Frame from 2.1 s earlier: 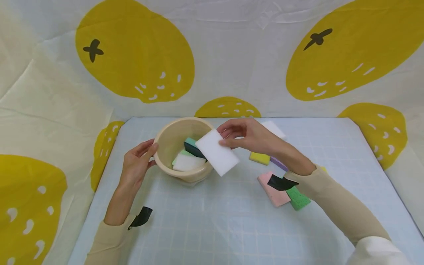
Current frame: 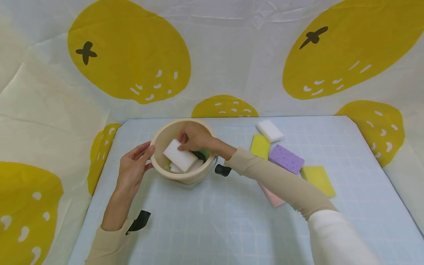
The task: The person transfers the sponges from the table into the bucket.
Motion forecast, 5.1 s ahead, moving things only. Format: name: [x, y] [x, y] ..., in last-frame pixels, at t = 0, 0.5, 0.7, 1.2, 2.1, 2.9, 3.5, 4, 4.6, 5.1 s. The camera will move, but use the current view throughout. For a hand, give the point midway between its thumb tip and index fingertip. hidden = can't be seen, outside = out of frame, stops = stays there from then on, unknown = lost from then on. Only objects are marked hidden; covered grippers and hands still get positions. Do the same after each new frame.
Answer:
right hand: [177, 146] [177, 152] [178, 152] [179, 145] [198, 139] [224, 141] [243, 152] [256, 162] [265, 173] [268, 180]

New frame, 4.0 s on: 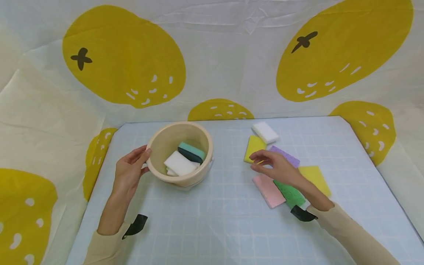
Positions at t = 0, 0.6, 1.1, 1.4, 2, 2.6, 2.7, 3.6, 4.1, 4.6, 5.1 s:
pink sponge: [269, 191] [269, 191] [269, 191] [268, 190] [262, 192] [258, 184] [257, 183] [244, 163] [228, 150] [213, 143] [197, 139]
right hand: [251, 164] [260, 174] [263, 181] [264, 180] [259, 179] [258, 170] [257, 168] [244, 147] [230, 132] [213, 125] [196, 124]

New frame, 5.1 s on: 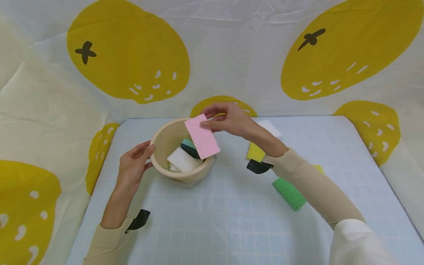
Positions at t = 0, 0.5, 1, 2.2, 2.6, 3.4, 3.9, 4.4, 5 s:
pink sponge: [202, 136] [188, 141] [179, 152] [180, 159] stops
right hand: [200, 121] [185, 126] [173, 139] [174, 150] [178, 144] [195, 136] [216, 137] [236, 146] [254, 158]

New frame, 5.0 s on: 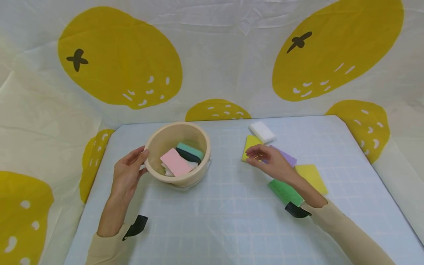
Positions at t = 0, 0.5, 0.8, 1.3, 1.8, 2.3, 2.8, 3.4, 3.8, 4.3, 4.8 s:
green sponge: [285, 194] [285, 194] [285, 194] [285, 194] [285, 194] [283, 196] [277, 194] [268, 180] [261, 173] [251, 165] [236, 155]
right hand: [247, 159] [261, 169] [271, 176] [278, 184] [281, 186] [280, 187] [278, 181] [273, 166] [266, 159] [257, 152] [243, 142]

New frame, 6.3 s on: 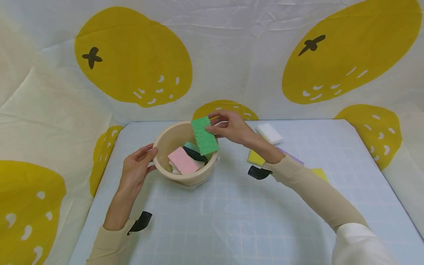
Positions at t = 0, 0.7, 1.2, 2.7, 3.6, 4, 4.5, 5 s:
green sponge: [205, 135] [194, 141] [192, 145] [196, 150] stops
right hand: [206, 124] [192, 129] [186, 135] [194, 137] [223, 126] [239, 129] [257, 136] [273, 142]

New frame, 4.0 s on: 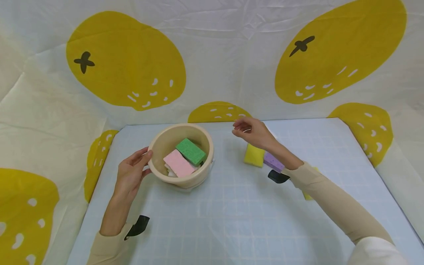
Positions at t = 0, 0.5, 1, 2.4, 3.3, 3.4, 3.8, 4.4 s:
purple sponge: [276, 162] [276, 162] [276, 162] [282, 165] [274, 156] [272, 154] [262, 147] [242, 139]
right hand: [233, 130] [252, 136] [267, 142] [281, 155] [279, 147] [278, 145] [272, 140] [259, 130]

